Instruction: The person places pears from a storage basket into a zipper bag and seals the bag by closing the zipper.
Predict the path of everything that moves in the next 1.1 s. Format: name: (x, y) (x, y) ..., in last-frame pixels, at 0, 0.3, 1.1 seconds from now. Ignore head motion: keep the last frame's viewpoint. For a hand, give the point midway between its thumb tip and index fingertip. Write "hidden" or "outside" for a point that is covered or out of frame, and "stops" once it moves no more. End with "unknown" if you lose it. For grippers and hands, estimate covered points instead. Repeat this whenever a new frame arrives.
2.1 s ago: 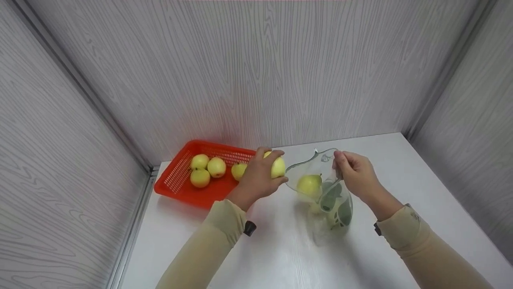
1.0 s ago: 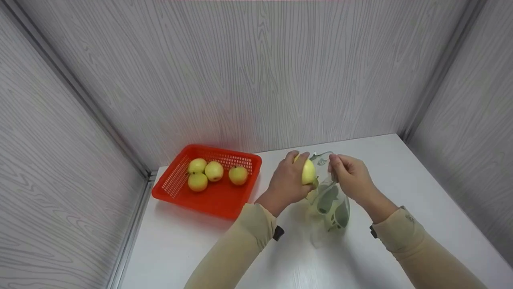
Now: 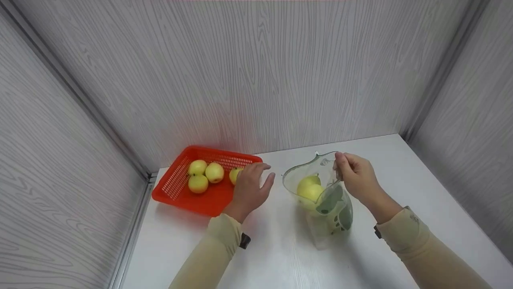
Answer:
left hand: (271, 168) (257, 167) (224, 170)

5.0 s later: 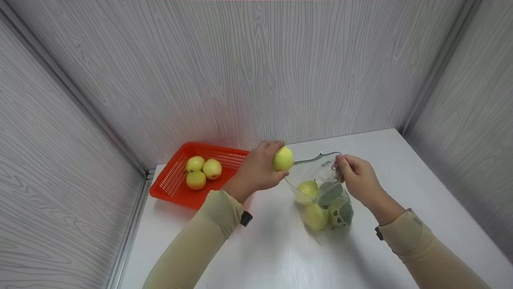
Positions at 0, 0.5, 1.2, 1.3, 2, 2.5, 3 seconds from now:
yellow pear: hidden (310, 170) (321, 193) (321, 193) hidden hidden hidden

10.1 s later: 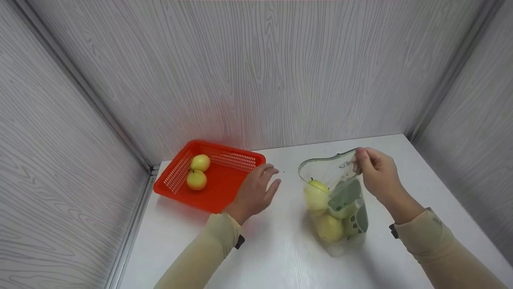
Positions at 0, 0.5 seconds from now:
left hand: (277, 173) (227, 169)

